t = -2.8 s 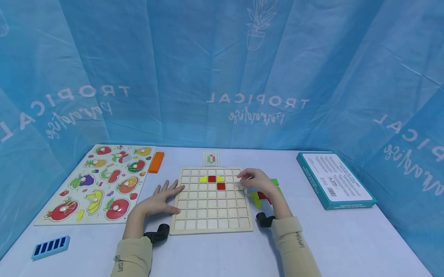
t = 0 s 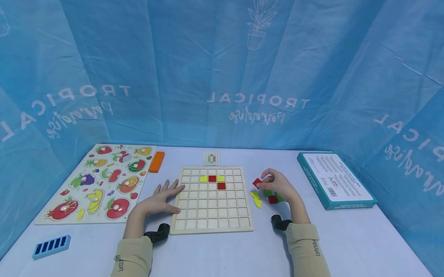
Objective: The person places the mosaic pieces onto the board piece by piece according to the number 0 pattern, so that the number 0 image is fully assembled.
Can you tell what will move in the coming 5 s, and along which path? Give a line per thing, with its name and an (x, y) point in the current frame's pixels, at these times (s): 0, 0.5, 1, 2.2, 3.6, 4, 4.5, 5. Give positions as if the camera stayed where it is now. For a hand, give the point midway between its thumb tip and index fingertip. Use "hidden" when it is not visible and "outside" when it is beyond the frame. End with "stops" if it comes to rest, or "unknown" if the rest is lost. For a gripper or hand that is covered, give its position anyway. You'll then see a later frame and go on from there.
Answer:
red square tile: (257, 183) (254, 184) (244, 183) (224, 189) (222, 194) stops
right hand: (253, 181) (249, 182) (239, 180) (221, 186) (219, 190) (221, 187) (228, 185) (238, 185)

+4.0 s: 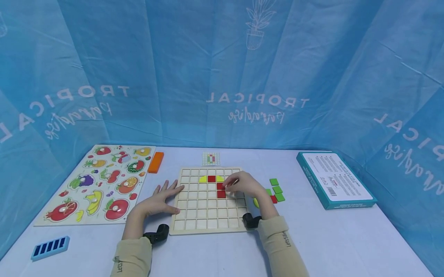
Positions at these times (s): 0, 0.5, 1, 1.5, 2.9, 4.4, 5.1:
red square tile: (273, 199) (273, 199) (273, 199) (273, 199) (272, 199) (261, 181) (254, 183)
right hand: (220, 187) (227, 185) (238, 185) (253, 186) (265, 198) (257, 179) (248, 179)

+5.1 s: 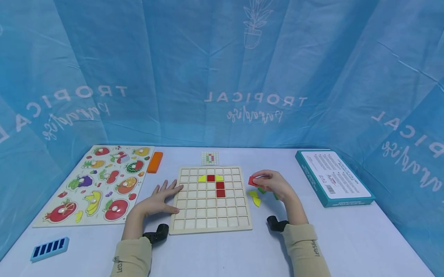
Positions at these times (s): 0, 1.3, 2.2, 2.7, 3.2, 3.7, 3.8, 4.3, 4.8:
red square tile: (253, 182) (224, 191) (221, 202) stops
right hand: (247, 178) (220, 188) (219, 199) (219, 198) (221, 194) (233, 188) (235, 187) (246, 189) (249, 195)

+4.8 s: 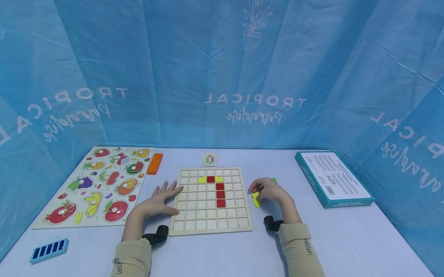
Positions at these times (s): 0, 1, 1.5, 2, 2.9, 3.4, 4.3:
yellow quarter-circle tile: (255, 195) (252, 185) (248, 186) (244, 186) (238, 187) (227, 200) (221, 212)
right hand: (249, 196) (244, 182) (243, 182) (238, 180) (233, 184) (223, 197) (219, 209)

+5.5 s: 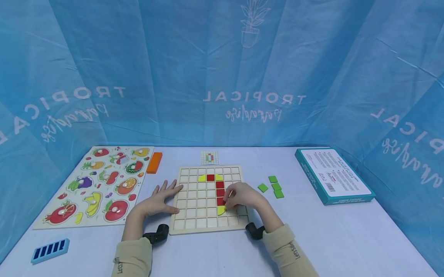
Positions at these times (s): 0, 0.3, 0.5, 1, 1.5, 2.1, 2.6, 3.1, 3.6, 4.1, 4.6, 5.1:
green square tile: (263, 188) (263, 188) (263, 188) (263, 188) (263, 189) (264, 189) (259, 184) (249, 182) (244, 184) (232, 187) (219, 193) (214, 204)
right hand: (221, 203) (230, 191) (237, 186) (250, 182) (257, 189) (257, 189) (254, 183) (245, 182) (240, 181) (227, 184) (216, 189) (210, 200)

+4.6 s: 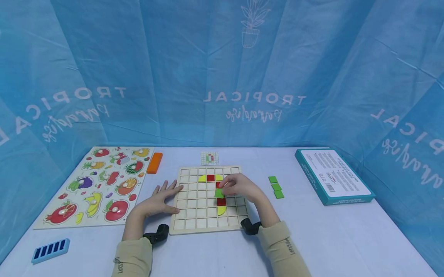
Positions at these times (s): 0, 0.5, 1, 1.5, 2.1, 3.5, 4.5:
green square tile: (219, 193) (214, 204) (212, 210) stops
right hand: (216, 189) (210, 200) (209, 205) (209, 207) (220, 195) (249, 194) (248, 191)

